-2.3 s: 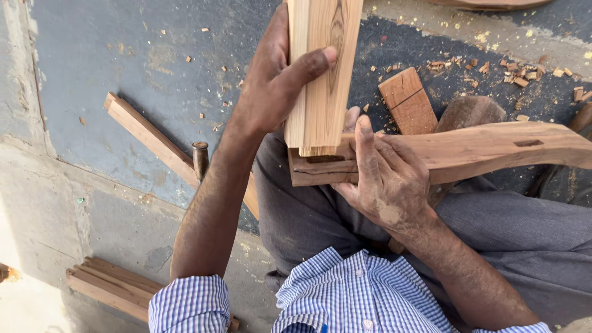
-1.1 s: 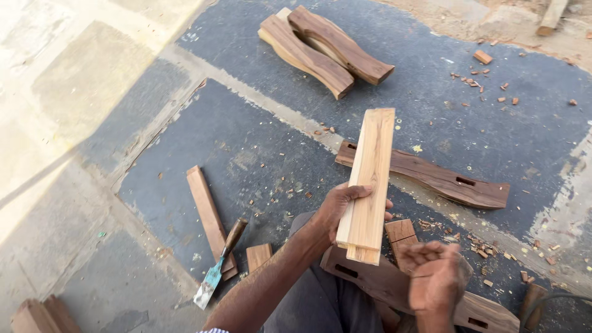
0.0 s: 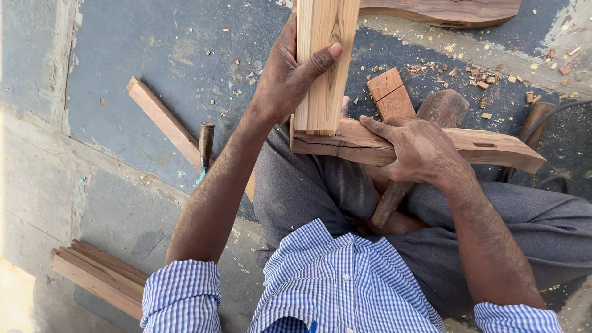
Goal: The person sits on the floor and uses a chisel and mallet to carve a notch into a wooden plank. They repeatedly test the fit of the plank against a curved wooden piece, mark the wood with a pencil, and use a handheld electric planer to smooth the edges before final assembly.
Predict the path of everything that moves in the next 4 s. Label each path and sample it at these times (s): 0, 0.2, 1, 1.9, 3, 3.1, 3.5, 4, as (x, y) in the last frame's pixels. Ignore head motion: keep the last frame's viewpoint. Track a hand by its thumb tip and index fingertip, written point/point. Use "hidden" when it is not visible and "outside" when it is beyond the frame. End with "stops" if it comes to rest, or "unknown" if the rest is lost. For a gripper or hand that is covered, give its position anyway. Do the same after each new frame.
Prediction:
pale wooden plank with tenons: (326, 51) (323, 53) (341, 38) (352, 2) outside outside outside outside
curved dark wooden leg with mortises: (416, 146) (418, 145) (418, 138) (431, 87) (384, 37) stops
curved dark wooden leg with mortises: (430, 9) (430, 9) (430, 9) (430, 9) (430, 9) (430, 9) outside outside
left hand: (336, 56)/(321, 19) (337, 58)/(320, 28) (343, 67)/(327, 29) (343, 64)/(337, 10) outside outside (316, 4)/outside (315, 1)/outside
right hand: (385, 171)/(365, 120) (389, 169)/(364, 118) (397, 162)/(367, 111) (386, 116)/(378, 59) outside outside outside outside

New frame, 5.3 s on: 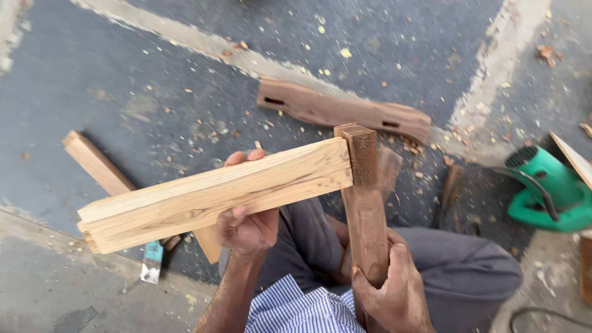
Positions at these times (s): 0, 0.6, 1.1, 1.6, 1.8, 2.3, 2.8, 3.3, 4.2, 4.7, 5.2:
pale wooden plank with tenons: (220, 196) (223, 185) (223, 183) (223, 178) (224, 179) (147, 294) (144, 269) (200, 228) (184, 224) (207, 186) (230, 167)
curved dark wooden leg with mortises: (367, 222) (360, 232) (361, 228) (363, 222) (362, 227) (388, 179) (429, 217) (428, 225) (378, 224) (370, 222) (371, 224)
left hand: (241, 205)/(237, 148) (240, 189)/(243, 148) (241, 191)/(245, 149) (243, 186)/(247, 144) (236, 191)/(241, 143) (207, 310)/(192, 249) (122, 323)/(78, 271) (184, 263)/(159, 220) (221, 226)/(201, 174) (233, 191)/(217, 147) (255, 171)/(246, 132)
right hand: (359, 264)/(387, 229) (346, 182)/(353, 145) (347, 182)/(359, 146) (357, 169)/(358, 140) (355, 182)/(364, 146) (386, 230)/(390, 187) (496, 209)/(450, 135) (489, 206)/(429, 158) (373, 181)/(373, 142) (370, 162)/(363, 135) (363, 153)/(356, 131)

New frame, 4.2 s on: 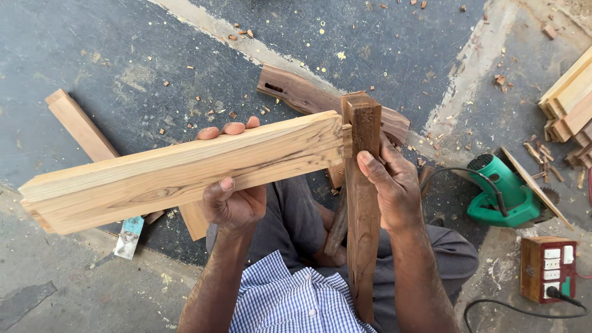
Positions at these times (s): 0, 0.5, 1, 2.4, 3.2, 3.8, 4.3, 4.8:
pale wooden plank with tenons: (192, 174) (211, 148) (232, 137) (233, 124) (231, 126) (177, 178) (197, 188) (189, 197)
curved dark wooden leg with mortises: (364, 203) (356, 202) (356, 205) (355, 194) (350, 190) (364, 197) (366, 210) (394, 233)
left hand: (229, 179)/(213, 130) (238, 155)/(225, 113) (257, 142)/(250, 106) (265, 130)/(259, 96) (255, 132)/(252, 98) (233, 200)/(221, 138) (244, 213)/(237, 156) (239, 240)/(235, 177)
right hand: (366, 156)/(367, 126) (363, 144)/(356, 123) (356, 137)/(348, 120) (358, 123)/(352, 116) (356, 126)/(348, 117) (399, 165)/(411, 107) (392, 185)/(406, 130) (431, 263)/(455, 184)

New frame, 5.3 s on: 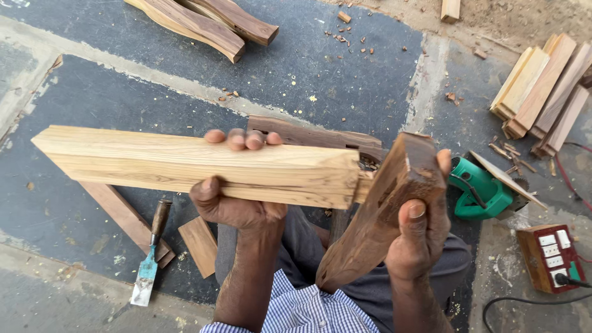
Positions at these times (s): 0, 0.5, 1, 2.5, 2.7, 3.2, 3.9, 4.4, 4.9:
pale wooden plank with tenons: (202, 166) (226, 166) (199, 177) (216, 231) (219, 165) (207, 175) (223, 189) (223, 203) (246, 195)
curved dark wooden leg with mortises: (379, 213) (366, 220) (371, 221) (400, 223) (399, 228) (344, 219) (356, 233) (374, 242) (357, 243)
left hand: (211, 179)/(218, 138) (208, 171)/(210, 129) (226, 196)/(234, 150) (241, 257)/(244, 212) (230, 202)/(268, 144) (233, 236)/(280, 179) (200, 225)/(269, 190) (206, 229)/(269, 194) (227, 214)/(276, 186)
right hand: (416, 209)/(435, 159) (386, 225)/(404, 172) (421, 199)/(403, 138) (412, 272)/(419, 205) (401, 264)/(422, 204) (355, 269)/(386, 249) (409, 278)/(386, 246) (441, 278)/(405, 246) (424, 257)/(382, 236)

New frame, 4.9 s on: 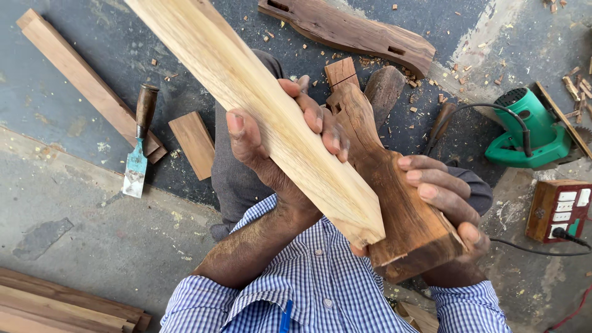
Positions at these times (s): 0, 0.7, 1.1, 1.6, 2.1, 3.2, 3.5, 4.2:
pale wooden plank with tenons: (254, 104) (165, 124) (209, 61) outside outside outside outside outside
curved dark wooden leg with mortises: (387, 185) (377, 171) (386, 179) (534, 142) (422, 139) (359, 116) (358, 116) hidden
left hand: (226, 128)/(298, 95) (202, 240)/(277, 127) (205, 109)/(274, 49) (340, 12)/outside outside outside outside outside
right hand: (470, 220)/(421, 184) (442, 272)/(468, 245) (375, 227)/(448, 192) (563, 223)/outside outside outside outside unknown

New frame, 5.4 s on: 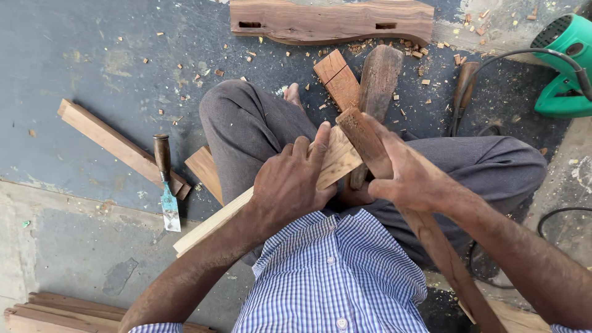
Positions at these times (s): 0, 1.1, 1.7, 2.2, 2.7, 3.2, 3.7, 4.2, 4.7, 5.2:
pale wooden plank with tenons: (264, 196) (250, 204) (154, 118) (143, 86) (143, 63) (188, 3) outside outside outside outside
curved dark wooden leg with mortises: (418, 217) (393, 236) outside outside outside outside stops
straight reddish-brown wooden rail: (123, 149) (123, 149) (123, 149) (123, 149) (123, 149) (123, 149) (123, 149) (123, 149) (128, 150) (21, 171)
left hand: (331, 190)/(320, 124) (338, 194)/(334, 137) (236, 53)/outside (204, 74)/(186, 28) (207, 71)/(196, 27) outside outside (176, 76)/(176, 72) (144, 135)/(115, 158) (78, 139)/(44, 157)
right hand: (373, 188)/(370, 116) (375, 211)/(372, 142) outside outside (329, 5)/outside (285, 33)/outside outside outside outside (410, 70)/(411, 63)

